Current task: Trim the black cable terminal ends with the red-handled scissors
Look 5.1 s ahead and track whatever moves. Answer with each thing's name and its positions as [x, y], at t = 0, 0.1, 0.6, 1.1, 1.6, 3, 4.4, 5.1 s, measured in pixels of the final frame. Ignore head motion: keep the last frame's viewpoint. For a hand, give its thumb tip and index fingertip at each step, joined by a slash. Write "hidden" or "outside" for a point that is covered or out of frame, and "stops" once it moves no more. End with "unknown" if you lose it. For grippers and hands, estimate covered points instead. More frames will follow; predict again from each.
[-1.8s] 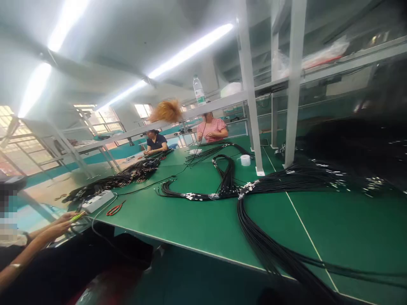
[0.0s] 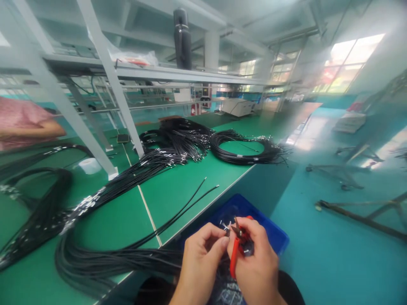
red-handled scissors: [237, 244] [237, 246] [236, 253] [237, 251] [240, 254] [236, 246] [243, 239] [249, 236]
black cable with terminal ends: [225, 234] [223, 233] [218, 227] [223, 228] [222, 228] [228, 231] stops
left hand: [229, 239]/[228, 245] [224, 234]/[222, 239] [220, 228]/[221, 228] [224, 231]/[226, 231] [224, 229]/[224, 229] [225, 233]/[229, 239] [230, 238]/[225, 246] [229, 237]/[224, 243]
right hand: [233, 234]/[235, 224] [234, 236]/[237, 226] [219, 255]/[220, 252] [220, 251]/[222, 247] [229, 256]/[229, 258] [233, 240]/[233, 229] [227, 229]/[235, 220] [232, 227]/[239, 215]

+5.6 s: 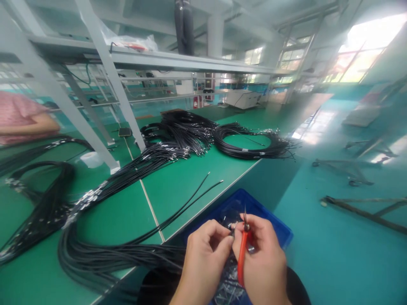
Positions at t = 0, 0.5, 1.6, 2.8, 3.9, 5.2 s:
red-handled scissors: [244, 241] [253, 254] [248, 260] [282, 234] [257, 243] [256, 235]
black cable with terminal ends: [231, 234] [218, 225] [219, 227] hidden hidden hidden
black cable with terminal ends: [174, 217] [174, 217] [174, 217] [248, 227] [239, 231] [232, 232]
left hand: [231, 237]/[231, 244] [218, 226]/[218, 232] [221, 229]/[220, 233] [247, 228]/[251, 233] [244, 232]/[238, 238] [236, 239]/[236, 246]
right hand: [236, 230]/[241, 218] [256, 264]/[233, 254] [242, 268]/[234, 260] [264, 223]/[268, 211] [240, 230]/[246, 221] [243, 221]/[244, 213]

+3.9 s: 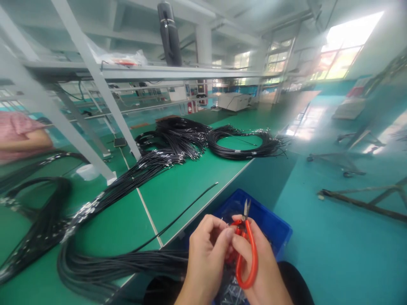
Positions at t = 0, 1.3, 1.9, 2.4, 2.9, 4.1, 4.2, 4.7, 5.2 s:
red-handled scissors: [246, 238] [245, 231] [254, 233] [235, 241] [235, 251] [239, 247] [239, 246] [258, 239] [255, 237]
black cable with terminal ends: [229, 229] [223, 230] [225, 230] [225, 229] [218, 223] [224, 226] [225, 225] [234, 227] [233, 230]
left hand: [233, 229]/[229, 235] [227, 236]/[228, 243] [228, 235]/[225, 243] [227, 234]/[225, 241] [218, 226]/[219, 225] [224, 230]/[226, 232] [224, 230]/[228, 233] [229, 233]/[232, 238] [231, 235]/[233, 244]
right hand: [230, 228]/[237, 219] [232, 219]/[234, 212] [236, 224]/[244, 211] [231, 232]/[234, 221] [219, 260]/[220, 255] [228, 248]/[227, 250] [228, 245]/[227, 249] [242, 237]/[246, 225] [234, 228]/[243, 218]

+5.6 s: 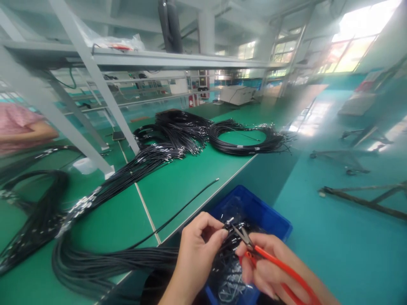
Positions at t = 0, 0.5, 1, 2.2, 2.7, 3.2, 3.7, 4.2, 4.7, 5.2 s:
red-handled scissors: [258, 253] [252, 252] [253, 259] [262, 234] [253, 237] [247, 234] [246, 232] [246, 226] [241, 233] [242, 244]
black cable with terminal ends: [176, 214] [176, 214] [176, 214] [235, 231] [233, 231] [230, 231] [227, 227] [226, 232] [224, 229] [215, 222]
left hand: [224, 229]/[223, 234] [225, 234]/[224, 239] [225, 232]/[223, 237] [235, 238]/[236, 244] [234, 237]/[234, 235] [231, 230]/[229, 233] [217, 229]/[227, 228] [228, 237]/[226, 244] [229, 236]/[226, 243] [218, 224]/[218, 229]
right hand: [255, 266]/[242, 253] [246, 264]/[233, 253] [246, 280]/[242, 265] [245, 224]/[252, 211] [236, 228]/[244, 216] [236, 227]/[239, 215] [234, 222]/[236, 213] [228, 215]/[236, 205] [229, 223]/[235, 210] [234, 236]/[238, 221]

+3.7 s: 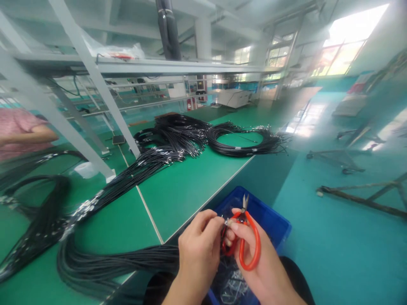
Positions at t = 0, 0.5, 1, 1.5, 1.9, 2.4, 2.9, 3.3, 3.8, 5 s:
red-handled scissors: [244, 228] [244, 222] [240, 229] [241, 239] [236, 250] [236, 247] [239, 252] [239, 245] [261, 234] [252, 244]
black cable with terminal ends: [226, 224] [226, 229] [224, 226] [215, 220] [217, 220] [222, 223] [220, 221] [223, 223] [234, 226] [224, 222]
left hand: [218, 226]/[227, 225] [228, 234]/[226, 240] [229, 232]/[226, 239] [218, 221]/[218, 226] [218, 222]/[219, 221] [224, 226]/[225, 226] [222, 222]/[223, 223] [225, 225]/[226, 227] [230, 228]/[233, 233] [224, 225]/[225, 230]
right hand: [233, 219]/[235, 211] [228, 212]/[234, 203] [229, 220]/[234, 207] [234, 232]/[237, 218] [220, 253]/[220, 250] [219, 246]/[220, 243] [224, 259]/[226, 254] [226, 243]/[227, 244] [242, 231]/[249, 220] [236, 242]/[238, 225]

